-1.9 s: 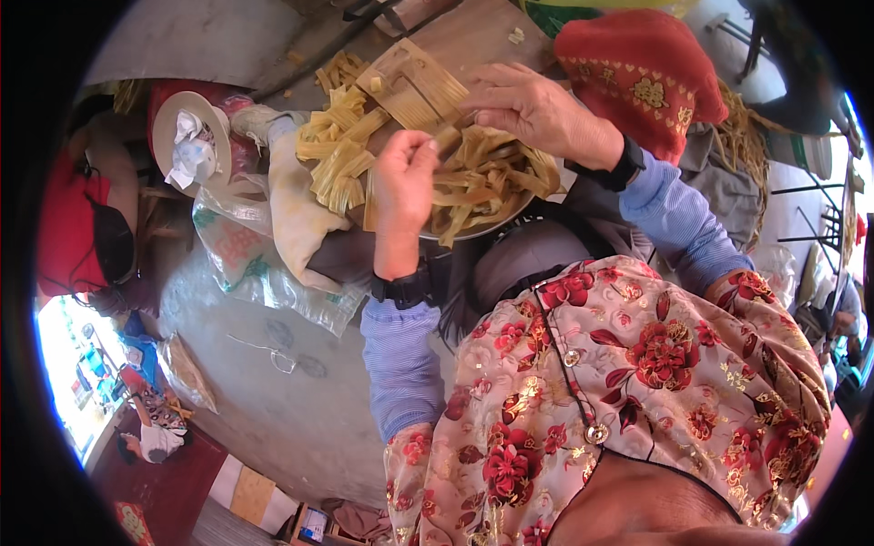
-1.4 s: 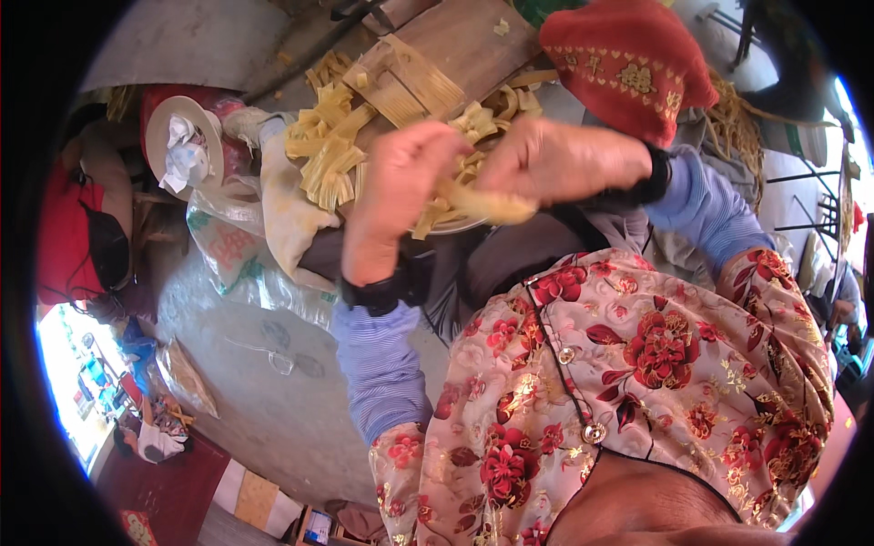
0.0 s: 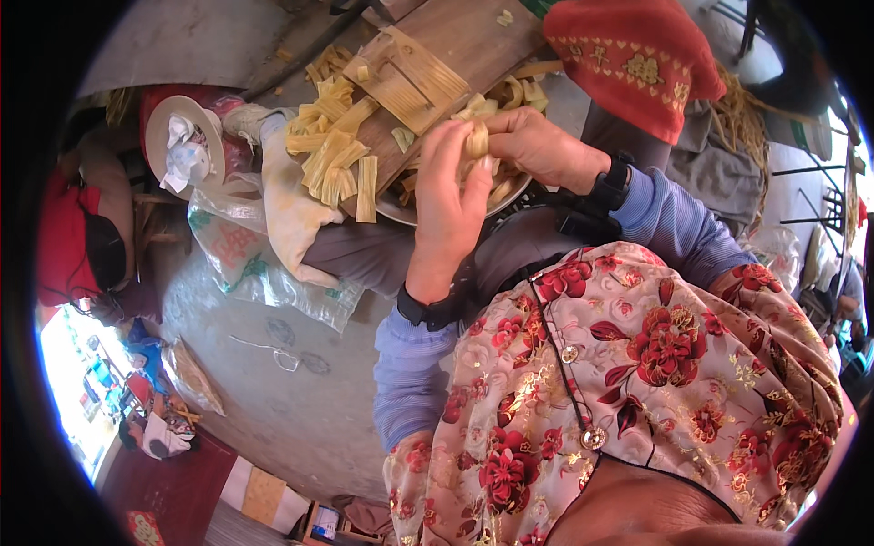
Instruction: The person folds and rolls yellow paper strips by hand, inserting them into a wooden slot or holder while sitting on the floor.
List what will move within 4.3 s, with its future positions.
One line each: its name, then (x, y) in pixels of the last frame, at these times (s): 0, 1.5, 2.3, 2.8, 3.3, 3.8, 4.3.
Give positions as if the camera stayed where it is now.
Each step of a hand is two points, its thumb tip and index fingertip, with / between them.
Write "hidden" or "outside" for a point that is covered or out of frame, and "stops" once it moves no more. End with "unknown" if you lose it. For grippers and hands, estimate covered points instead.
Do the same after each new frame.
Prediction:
long yellow strip: (475, 141) (411, 100) (429, 118) (501, 247) (468, 95) (476, 123) (462, 132)
left hand: (484, 154)/(472, 125) (381, 114)/(385, 109) (438, 125)/(443, 124) (469, 141)/(483, 106) (475, 124)/(482, 112) (488, 138)/(476, 102) (447, 163)/(462, 167)
right hand: (474, 146)/(464, 156) (448, 76)/(440, 67) (443, 124)/(433, 109) (545, 272)/(534, 266) (475, 92)/(485, 92) (471, 128)/(455, 131) (481, 107)/(481, 105)

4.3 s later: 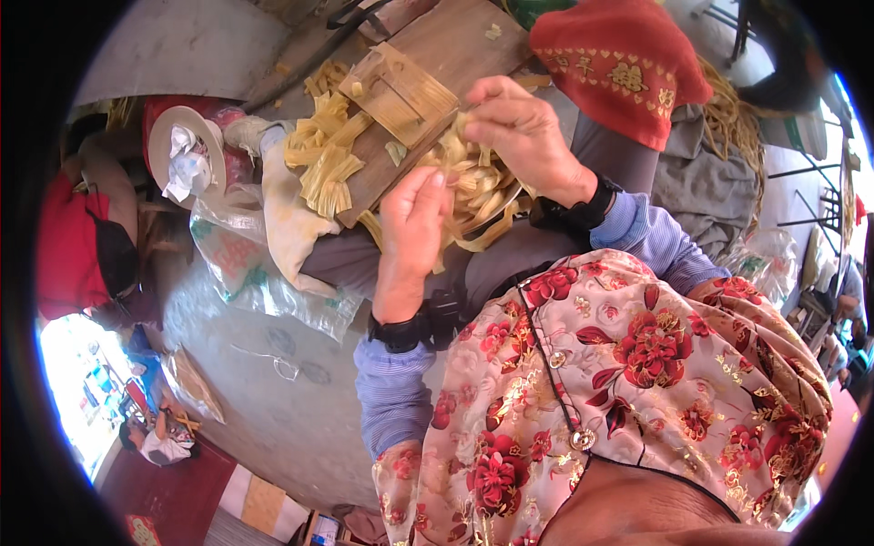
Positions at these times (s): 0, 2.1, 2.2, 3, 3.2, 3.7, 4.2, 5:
long yellow strip: (453, 145) (438, 127) (441, 125) (449, 115) (461, 127) (441, 122) (431, 132) (401, 111)
left hand: (440, 175)/(454, 178) (433, 172)/(436, 153) (433, 172)/(431, 145) (456, 143)/(462, 131) (437, 144)/(443, 120) (433, 121)/(448, 140) (424, 158)/(422, 153) (388, 112)/(387, 113)
right hand: (472, 120)/(471, 117) (438, 87)/(441, 83) (444, 90)/(447, 86) (457, 115)/(467, 108) (453, 127)/(459, 145) (456, 120)/(451, 116) (447, 118)/(434, 101) (431, 85)/(428, 81)

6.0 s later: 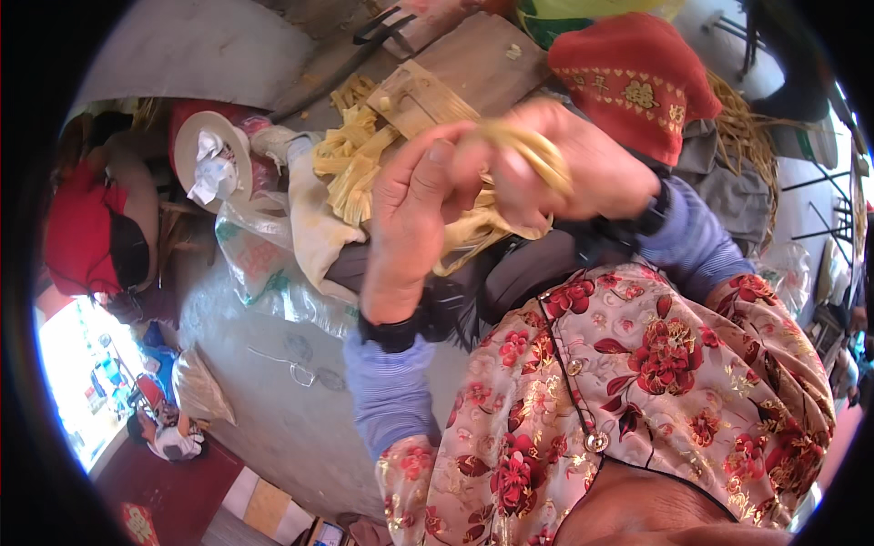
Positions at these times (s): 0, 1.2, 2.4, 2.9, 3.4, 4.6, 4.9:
long yellow strip: (526, 147) (474, 136) (440, 124) (465, 143) (509, 163) (509, 152) (480, 134)
left hand: (453, 144)/(475, 131) (471, 137)/(476, 135) (412, 143)/(421, 144) (413, 147)/(411, 151) (495, 187)/(504, 187) (510, 159)/(507, 139) (474, 132)/(474, 135)
right hand: (487, 164)/(474, 187) (488, 142)/(485, 136) (475, 97)/(477, 97) (505, 122)/(503, 121) (509, 125)/(516, 126) (515, 155)/(500, 155) (486, 128)/(488, 116)

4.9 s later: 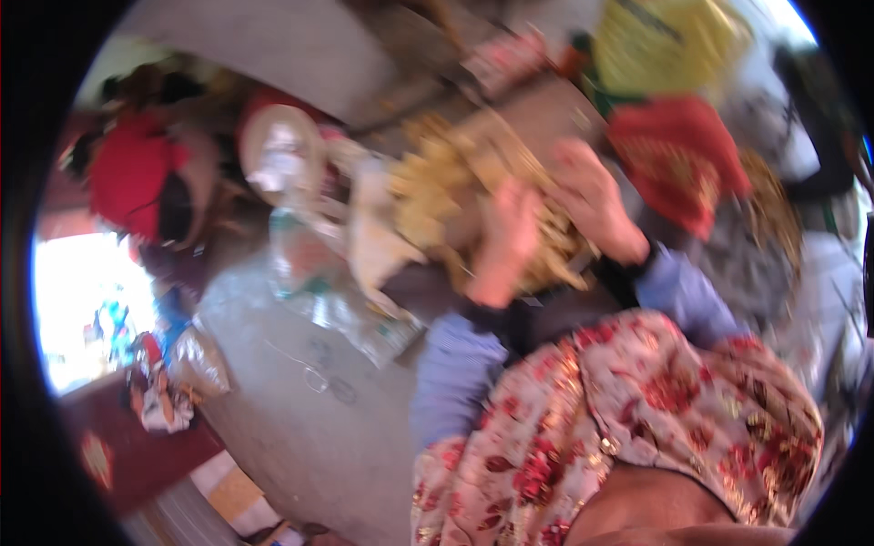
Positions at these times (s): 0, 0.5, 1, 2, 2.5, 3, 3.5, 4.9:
long yellow strip: (542, 195) (531, 229) (538, 236) (484, 186) (517, 222) (523, 267) (540, 199) (545, 210)
left hand: (538, 193)/(536, 195) (519, 229)/(517, 236) (530, 237)/(529, 262) (464, 194)/(457, 195) (507, 242)/(515, 241) (485, 248)/(502, 229) (543, 218)/(546, 206) (533, 230)/(538, 219)
right hand: (549, 191)/(552, 181) (555, 205)/(542, 174) (567, 225)/(557, 214) (543, 165)/(541, 165) (523, 211)/(522, 202) (548, 273)/(550, 276) (546, 199)/(547, 195) (550, 210)/(556, 206)

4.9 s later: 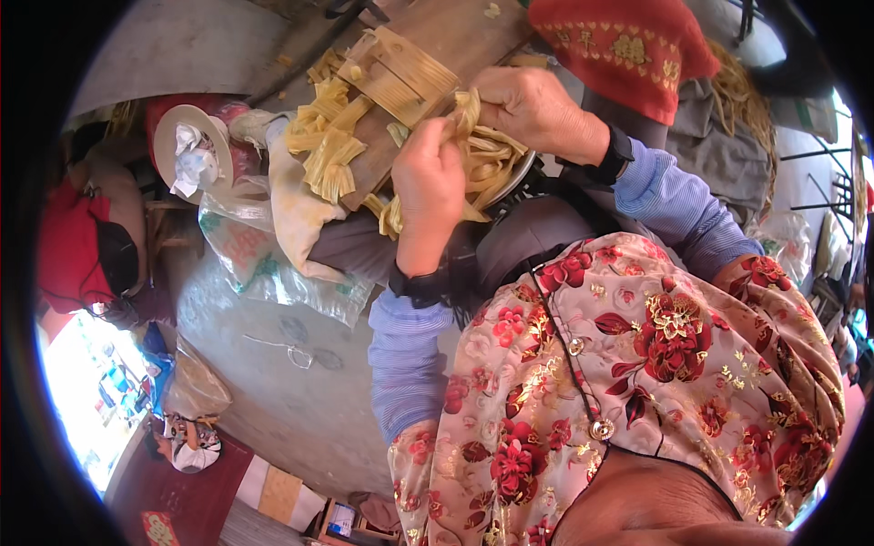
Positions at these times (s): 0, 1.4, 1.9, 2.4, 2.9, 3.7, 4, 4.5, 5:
long yellow strip: (466, 112) (446, 133) (468, 127) (450, 140) (417, 104) (418, 122) (462, 128) (451, 127) (474, 129)
left hand: (456, 138)/(459, 124) (442, 147)/(436, 141) (479, 153)/(473, 149) (432, 142)/(445, 156) (394, 125)/(398, 116) (402, 125)/(405, 128) (462, 143)/(472, 137) (466, 146)/(471, 139) (451, 144)/(455, 122)
right hand: (471, 110)/(478, 104) (478, 119)/(448, 88) (484, 113)/(467, 102) (489, 140)/(493, 126) (441, 67)/(435, 75) (465, 91)/(457, 78) (450, 90)/(466, 81) (464, 131)/(465, 132) (465, 132)/(479, 147)

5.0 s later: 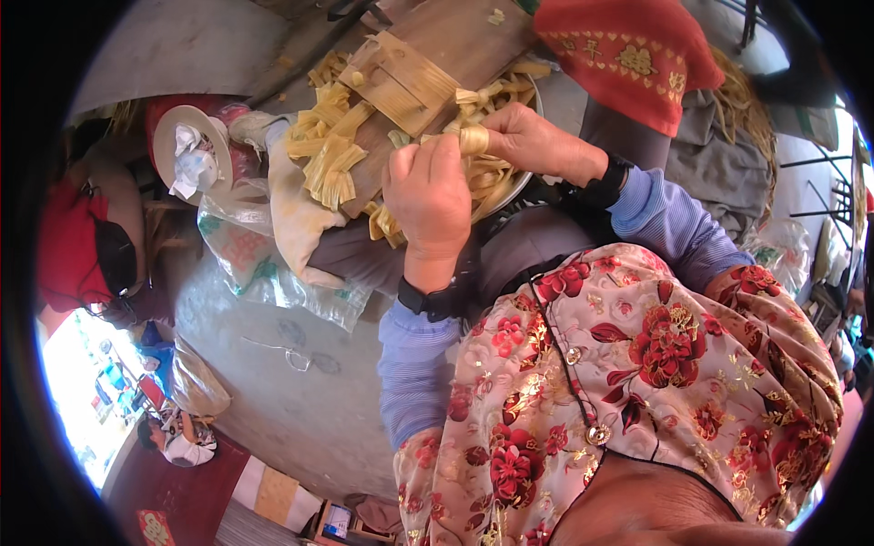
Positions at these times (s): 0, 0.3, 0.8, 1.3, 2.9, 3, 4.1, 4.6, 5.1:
long yellow strip: (472, 139) (472, 133) (461, 111) (463, 127) (439, 185) (445, 188) (371, 299) (443, 218) (442, 118)
left hand: (450, 154)/(453, 132) (469, 153)/(458, 119) (449, 126)/(461, 121) (459, 153)/(456, 151) (387, 169)/(381, 157) (404, 182)/(400, 174) (231, 464)/(255, 464) (285, 382)/(283, 376) (479, 151)/(477, 140)
right hand: (463, 142)/(477, 156) (465, 127)/(451, 141) (467, 117)/(470, 108) (485, 111)/(471, 82) (497, 137)/(483, 119) (498, 149)/(481, 131) (506, 191)/(494, 182) (607, 131)/(600, 122) (482, 90)/(489, 85)

